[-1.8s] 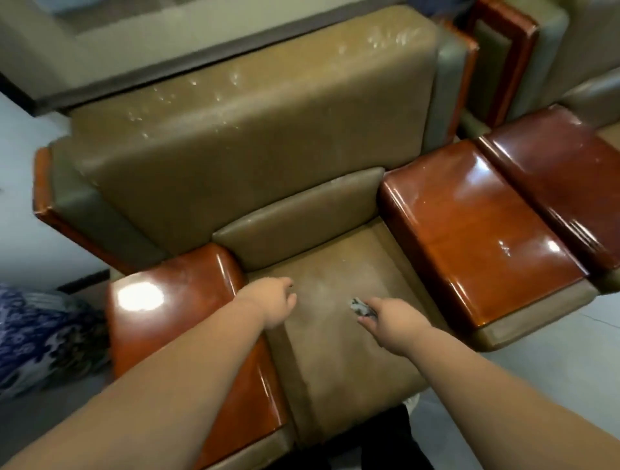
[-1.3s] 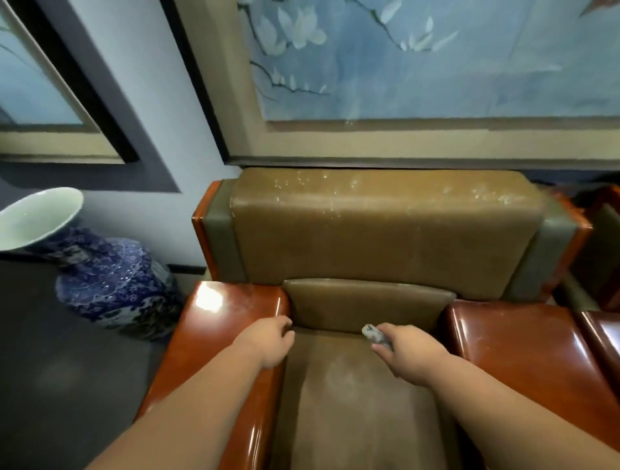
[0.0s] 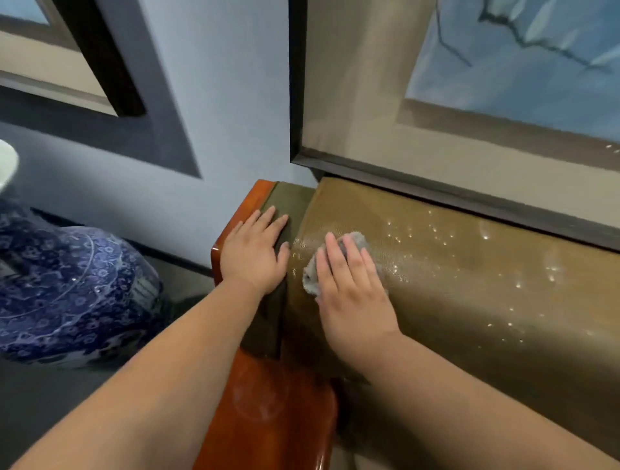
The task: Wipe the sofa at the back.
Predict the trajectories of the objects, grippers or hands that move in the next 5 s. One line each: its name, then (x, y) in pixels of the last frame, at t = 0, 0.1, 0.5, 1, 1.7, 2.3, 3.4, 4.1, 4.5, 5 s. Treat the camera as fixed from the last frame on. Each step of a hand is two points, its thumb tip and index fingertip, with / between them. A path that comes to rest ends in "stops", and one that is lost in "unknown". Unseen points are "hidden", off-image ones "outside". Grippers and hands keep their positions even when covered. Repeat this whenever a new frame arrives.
small grey cloth: (334, 264) (327, 252) (329, 243) (320, 212) (400, 244) (493, 257) (412, 239) (579, 291) (575, 265) outside
left hand: (287, 240)/(285, 215) (288, 239)/(284, 217) (288, 241)/(282, 217) (288, 241)/(281, 224) (285, 241)/(279, 224) (359, 219)/(351, 209) (358, 223)/(350, 211) (460, 229)/(444, 218) (481, 248)/(458, 227) (475, 248)/(455, 226)
right hand: (323, 292)/(326, 246) (311, 281)/(318, 236) (310, 277)/(304, 244) (316, 224)/(312, 196) (387, 255)/(388, 226) (493, 254)/(493, 243) (404, 262)/(408, 233) (583, 305)/(582, 274) (568, 273)/(571, 252) outside

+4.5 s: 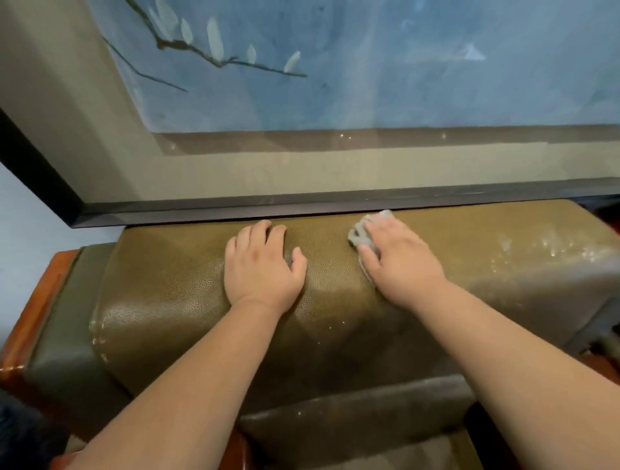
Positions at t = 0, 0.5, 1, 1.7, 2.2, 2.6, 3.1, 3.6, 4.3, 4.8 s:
small grey cloth: (369, 235) (450, 223) (428, 238) (468, 257) (525, 238) (537, 242) (618, 237) (552, 216) (576, 207) outside
left hand: (294, 249)/(277, 233) (291, 250)/(275, 233) (292, 249)/(279, 232) (404, 243)/(382, 229) (399, 245)/(382, 229) (442, 243)/(415, 234) (465, 235)/(446, 217) stops
right hand: (362, 246)/(367, 224) (442, 225)/(450, 212) (420, 251)/(423, 232) (480, 285)/(462, 251) (523, 258)/(516, 235) (540, 259)/(527, 234) (615, 247)/(612, 229) (549, 225)/(538, 211) (579, 210)/(578, 205) (601, 251)/(609, 237)

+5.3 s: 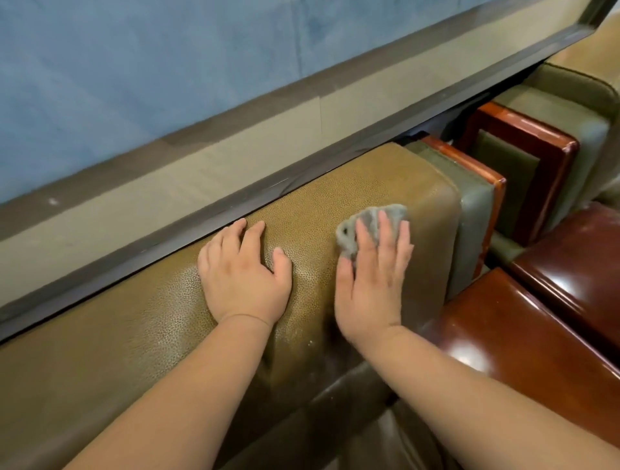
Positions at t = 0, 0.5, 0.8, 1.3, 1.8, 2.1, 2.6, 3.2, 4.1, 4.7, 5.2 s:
small grey cloth: (368, 228) (340, 323) (445, 232) (433, 261) (403, 288) (439, 297) (435, 245) (452, 245) (442, 280) (430, 297) (372, 288)
left hand: (273, 248)/(256, 228) (306, 253)/(304, 226) (406, 238)/(416, 196) (398, 241)/(407, 195) (401, 249)/(408, 195) (402, 248)/(408, 195) (401, 246)/(407, 195) (399, 241)/(408, 195) (393, 239)/(406, 194) (394, 239)/(404, 194) (383, 247)/(400, 211)
right hand: (345, 255)/(363, 219) (310, 342)/(356, 302) (431, 234)/(461, 218) (411, 266)/(439, 251) (378, 299)/(409, 278) (421, 290)/(441, 291) (424, 248)/(440, 226) (452, 248)/(468, 238) (437, 281)/(453, 271) (421, 302)/(435, 297) (350, 291)/(377, 271)

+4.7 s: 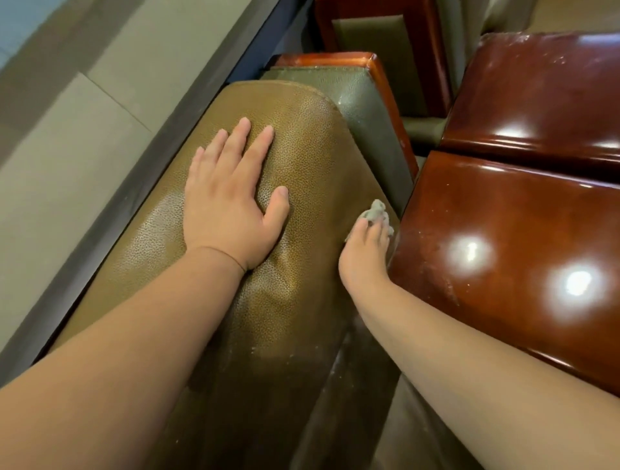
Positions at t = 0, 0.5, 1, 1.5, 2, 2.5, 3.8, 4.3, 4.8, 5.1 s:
small grey cloth: (375, 219) (290, 253) (263, 312) (287, 300) (314, 313) (332, 332) (263, 411) outside outside outside
left hand: (281, 185)/(263, 129) (267, 203)/(263, 150) (188, 332)/(173, 271) (188, 329)/(157, 271) (185, 325)/(156, 270) (187, 331)/(161, 270) outside outside outside outside
right hand: (367, 230)/(381, 216) (262, 273)/(288, 231) (243, 336)/(272, 278) (270, 327)/(291, 269) (299, 329)/(324, 289) (324, 342)/(351, 318) (236, 431)/(273, 381) outside outside outside

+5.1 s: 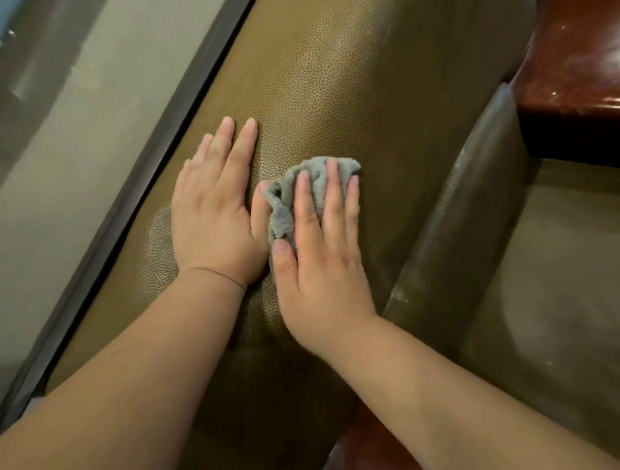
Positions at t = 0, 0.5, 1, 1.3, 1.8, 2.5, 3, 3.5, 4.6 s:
small grey cloth: (309, 194) (280, 222) (383, 235) (334, 331) (361, 324) (296, 425) (321, 390) (226, 441) (399, 417)
left hand: (260, 175)/(244, 122) (178, 281)/(185, 224) (194, 307)/(172, 244) (195, 305)/(169, 243) (192, 306)/(167, 244) (186, 302)/(165, 244) (185, 301)/(165, 243) (138, 466)/(114, 400) (271, 447)/(236, 388)
right hand: (283, 233)/(309, 173) (266, 254)/(278, 190) (366, 244)/(396, 219) (318, 350)/(343, 308) (336, 331)/(374, 309) (282, 443)/(310, 395) (290, 401)/(336, 365) outside/(230, 411) (416, 397)/(388, 396)

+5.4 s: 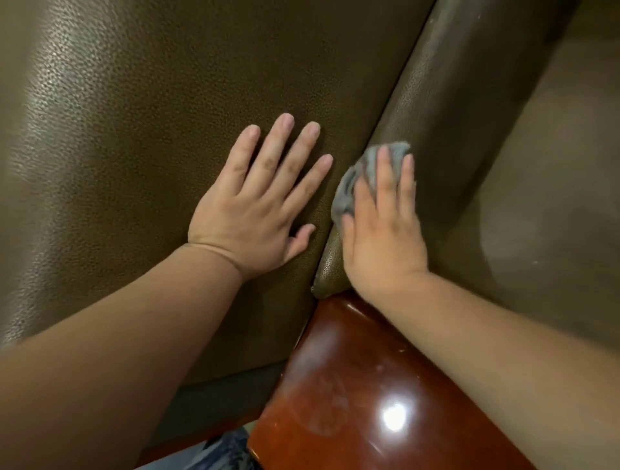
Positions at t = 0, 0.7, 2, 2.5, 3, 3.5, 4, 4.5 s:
small grey cloth: (370, 177) (432, 152) (474, 138) (440, 131) (396, 136) (433, 86) outside outside
left hand: (311, 219)/(326, 146) (312, 218)/(326, 148) (394, 246)/(413, 191) (390, 247)/(405, 200) (392, 244)/(402, 204) (399, 247)/(409, 194) (444, 173)/(427, 92) (445, 184)/(432, 112)
right hand: (346, 221)/(362, 178) (411, 166)/(454, 145) (458, 142)/(491, 115) (412, 159)/(435, 107) (386, 177)/(377, 133) (416, 120)/(426, 59) (462, 27)/outside outside

